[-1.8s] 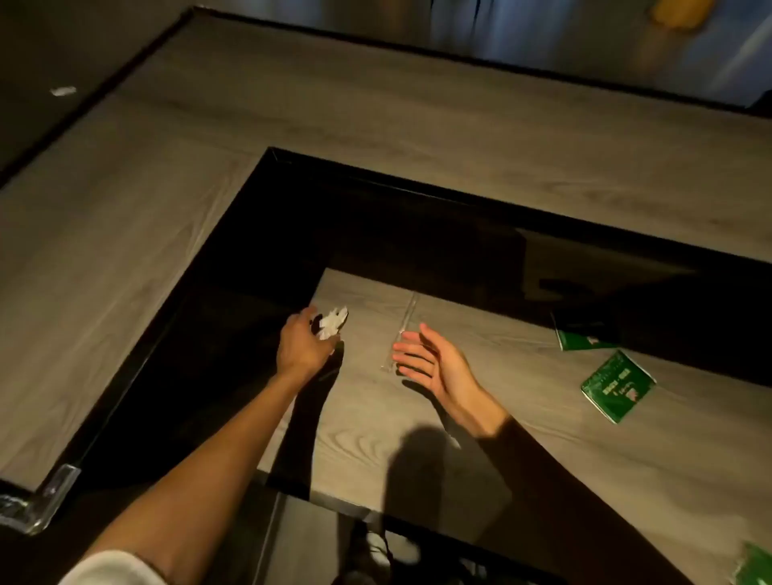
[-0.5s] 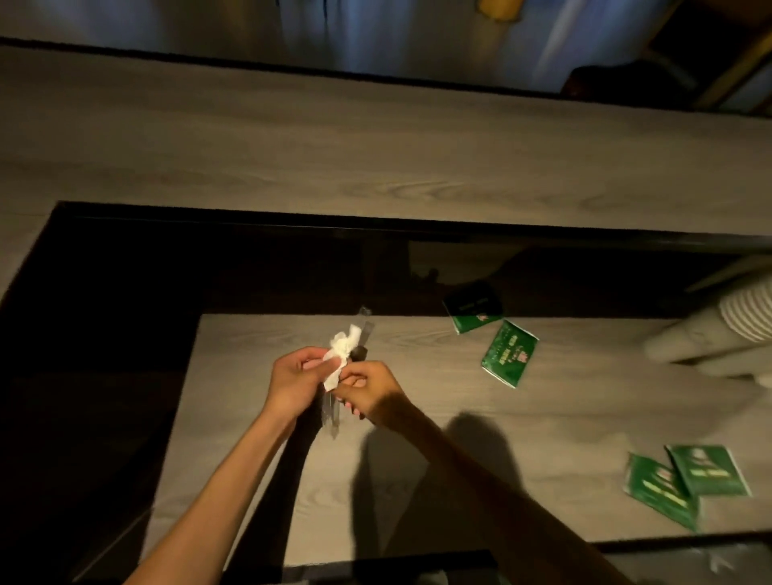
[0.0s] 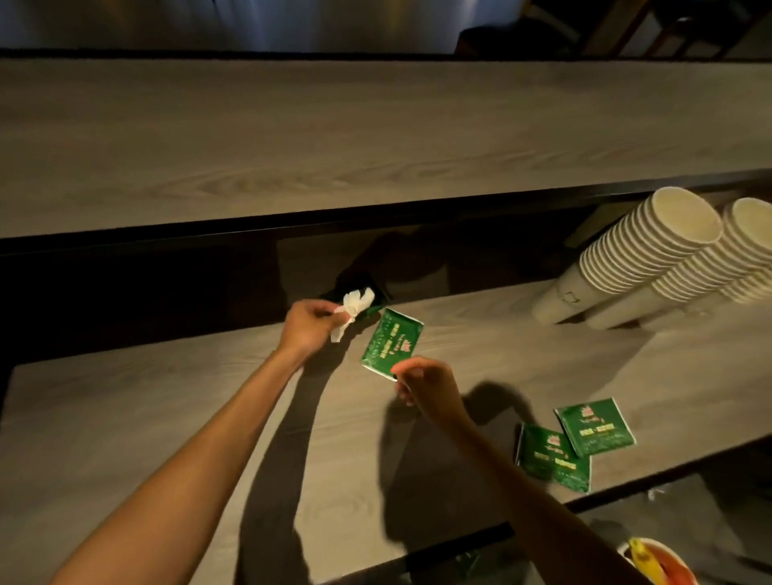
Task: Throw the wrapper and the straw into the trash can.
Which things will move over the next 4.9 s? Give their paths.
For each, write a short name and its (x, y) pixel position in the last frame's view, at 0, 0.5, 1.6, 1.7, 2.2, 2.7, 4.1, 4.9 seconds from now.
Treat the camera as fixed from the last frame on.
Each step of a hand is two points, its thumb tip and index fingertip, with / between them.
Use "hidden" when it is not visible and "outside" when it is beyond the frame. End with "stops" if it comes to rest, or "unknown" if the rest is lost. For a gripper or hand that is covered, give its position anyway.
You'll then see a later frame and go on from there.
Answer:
crumpled white paper wrapper: (352, 310) (369, 311) (418, 340) (427, 334) (571, 416) (581, 410) (577, 370) (713, 554)
clear plastic-wrapped straw: hidden hidden (426, 333) (426, 357) (550, 440) (557, 429) (570, 391) (675, 544)
green packet: (368, 298) (359, 332) (403, 353) (413, 352) (547, 418) (558, 411) (568, 385) (722, 578)
green packet: (392, 344) (392, 344) (412, 364) (420, 361) (555, 424) (564, 417) (562, 389) (690, 567)
green packet: (595, 427) (595, 427) (595, 427) (595, 427) (599, 425) (586, 423) (566, 399) (689, 576)
green packet: (552, 457) (552, 457) (552, 457) (552, 457) (552, 457) (552, 457) (570, 445) outside
left hand: (349, 319)/(343, 314) (353, 312)/(351, 308) (411, 352)/(396, 343) (425, 348)/(411, 343) (565, 426)/(564, 418) (576, 417)/(571, 407) (579, 387)/(570, 375) (714, 571)/(701, 514)
right hand: (397, 368)/(397, 379) (442, 365)/(432, 367) (431, 351)/(435, 341) (436, 346)/(442, 337) (596, 415)/(631, 409) (613, 420)/(617, 427) (594, 444)/(598, 441) outside/(718, 572)

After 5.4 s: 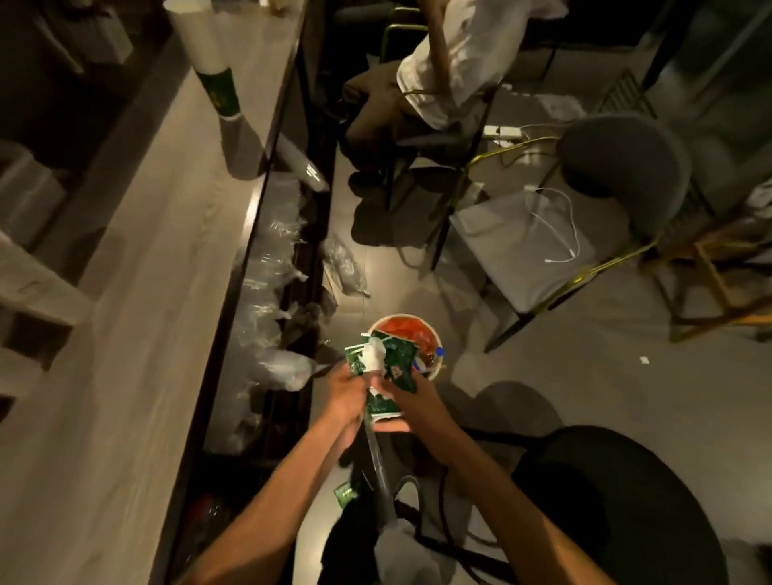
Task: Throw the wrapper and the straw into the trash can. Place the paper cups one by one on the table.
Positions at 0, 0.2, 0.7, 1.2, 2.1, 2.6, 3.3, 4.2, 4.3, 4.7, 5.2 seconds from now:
crumpled white paper wrapper: (373, 357) (375, 327) (380, 326) hidden hidden hidden hidden hidden hidden hidden hidden
clear plastic-wrapped straw: (372, 437) (388, 389) (428, 357) (418, 352) hidden hidden hidden hidden hidden hidden hidden
green packet: (384, 372) (390, 333) (384, 327) (395, 345) (373, 326) hidden hidden hidden hidden hidden hidden
green packet: (387, 375) (392, 340) (385, 334) (396, 349) hidden hidden hidden hidden hidden hidden hidden
green packet: (390, 379) (395, 341) (387, 335) (397, 349) hidden hidden hidden hidden hidden hidden hidden
green packet: (391, 384) (397, 346) (388, 338) (397, 351) hidden hidden hidden hidden hidden hidden hidden
stack of white paper cups: (18, 374) (18, 374) (18, 374) (18, 374) (18, 374) (18, 374) outside hidden hidden hidden hidden
left hand: (379, 382)/(382, 369) (384, 342)/(381, 336) (380, 330)/(375, 323) (391, 352)/(389, 338) (321, 298)/(324, 287) outside outside unknown
right hand: (370, 386)/(373, 375) (385, 387)/(387, 382) (427, 359)/(426, 357) (412, 359)/(409, 361) (339, 286)/(332, 289) outside/(2, 369) outside unknown

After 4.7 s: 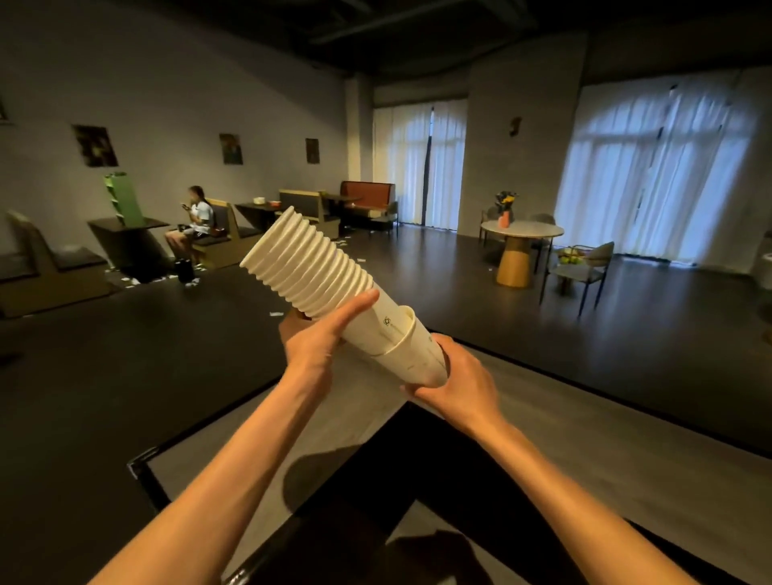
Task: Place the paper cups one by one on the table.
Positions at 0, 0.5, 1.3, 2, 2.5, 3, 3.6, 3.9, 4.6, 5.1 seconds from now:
stack of white paper cups: (332, 289) (277, 289) (303, 298) (378, 310) (334, 257) (324, 280) (396, 312) (412, 310) (355, 273) (382, 293)
white paper cup: (413, 351) (406, 313) (384, 291) (380, 276) stops
white paper cup: hidden hidden hidden hidden (383, 282) (396, 283) (396, 260) stops
left hand: (377, 296)/(340, 290) (292, 262)/(273, 272) (307, 266)/(299, 261) (360, 266)/(355, 269) (342, 230)/(325, 233) (329, 251)/(323, 244) (379, 266)/(378, 263) (398, 261)/(392, 259) (361, 247)/(349, 239) (379, 259)/(375, 251)
right hand: (405, 393)/(421, 343) (388, 329)/(416, 311) (372, 304)/(394, 291) (378, 309)/(384, 313) (390, 326)/(406, 305) (395, 318)/(420, 304) (412, 300)/(404, 320) (404, 319)/(411, 313) (424, 325)/(447, 311) (424, 326)/(451, 311)

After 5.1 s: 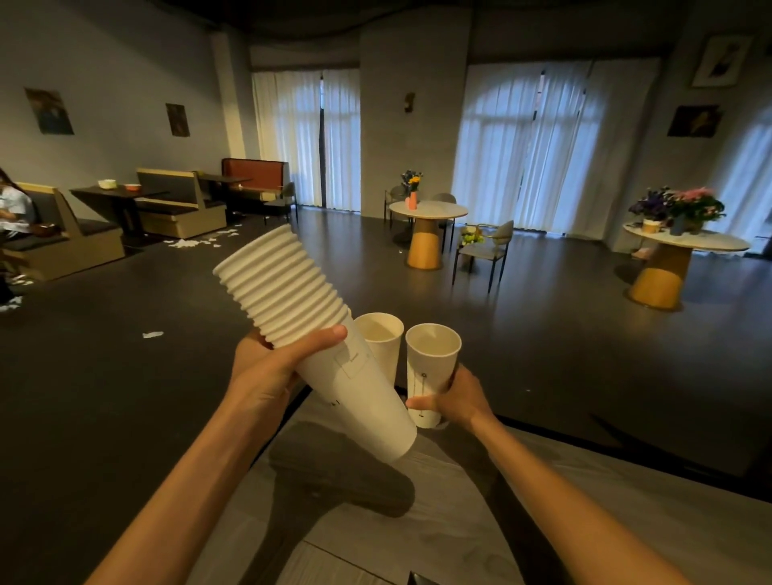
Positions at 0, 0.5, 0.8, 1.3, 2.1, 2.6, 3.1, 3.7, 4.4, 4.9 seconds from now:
stack of white paper cups: (320, 345) (455, 387) (436, 334) (361, 322) (502, 388) (570, 387) (461, 321) (573, 411) (589, 367) (562, 354)
white paper cup: (431, 372) (499, 394) stops
white paper cup: hidden hidden (491, 421) (483, 386) (517, 407) stops
white paper cup: hidden hidden hidden hidden hidden hidden (587, 414) (687, 438) stops
white paper cup: hidden hidden hidden hidden hidden hidden hidden hidden outside (680, 432)
left hand: (341, 341)/(319, 310) (464, 361)/(432, 338) (480, 349)/(428, 313) (381, 314)/(348, 293) (527, 365)/(476, 326) (622, 375)/(562, 314) (493, 311)/(430, 277) (598, 384)/(545, 336) (628, 336)/(553, 314) (589, 295)/(517, 280)
right hand: (403, 404)/(433, 365) (480, 405)/(464, 421) (478, 465)/(480, 403) (459, 414)/(485, 381) (538, 417)/(517, 446) (600, 489)/(569, 434) (532, 444)/(551, 408) (592, 440)/(597, 443) (669, 521)/(666, 447) (603, 450)/(622, 406)

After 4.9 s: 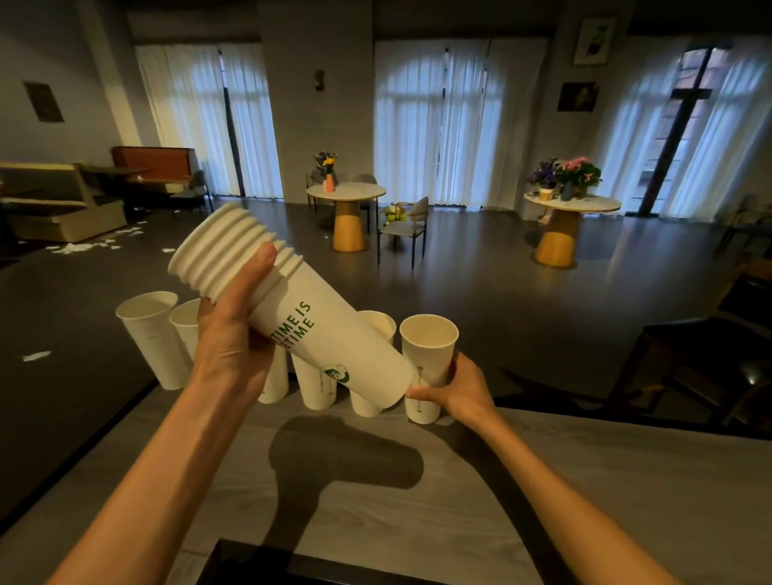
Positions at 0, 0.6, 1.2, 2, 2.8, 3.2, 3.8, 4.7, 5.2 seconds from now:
stack of white paper cups: (293, 310) (464, 364) (464, 316) (418, 323) (550, 338) (467, 294) (483, 356) (639, 413) (592, 342)
white paper cup: hidden hidden (520, 389) (494, 374) (492, 367) stops
white paper cup: hidden hidden hidden hidden (619, 454) (570, 396) (551, 381) (564, 394) (564, 394)
left hand: (274, 252)/(266, 246) (460, 307)/(441, 295) (516, 300)/(438, 267) (425, 266)/(387, 250) (599, 313)/(536, 292) (481, 239)/(438, 228) (503, 297)/(449, 273) (727, 407)/(607, 334) (615, 287)/(529, 260)
right hand: (407, 394)/(432, 353) (532, 342)/(491, 377) (490, 421)/(490, 357) (466, 404)/(492, 358) (623, 477)/(585, 410) (550, 419)/(572, 368) (535, 427)/(569, 376) (634, 538)/(647, 460) (637, 452)/(662, 398)

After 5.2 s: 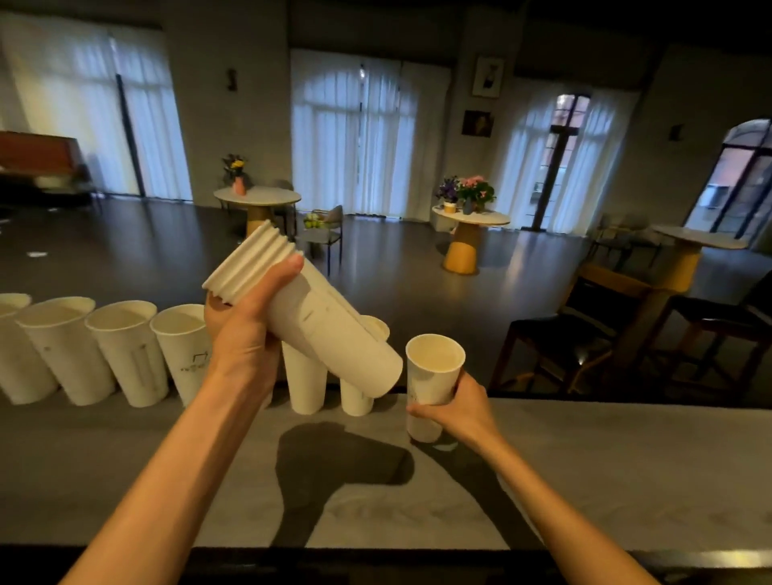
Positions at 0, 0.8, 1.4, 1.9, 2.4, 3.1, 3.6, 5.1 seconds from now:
stack of white paper cups: (306, 314) (426, 346) (435, 291) (408, 292) (519, 359) (562, 294) (543, 296) (587, 263)
white paper cup: (432, 386) (450, 367) stops
white paper cup: hidden hidden (493, 388) (467, 367) (465, 376) stops
white paper cup: hidden hidden hidden hidden hidden (551, 386) (520, 381) (518, 374)
left hand: (299, 266)/(267, 248) (411, 298)/(394, 285) (446, 242)/(402, 229) (415, 245)/(380, 229) (518, 301)/(504, 298) (593, 266)/(550, 243) (564, 253)/(515, 236) (621, 217)/(568, 198)
right hand: (405, 412)/(436, 368) (462, 373)/(480, 369) (476, 428)/(488, 376) (446, 397)/(469, 360) (532, 379)/(530, 384) (542, 409)/(548, 370) (508, 390)/(518, 360) (557, 399)/(574, 372)

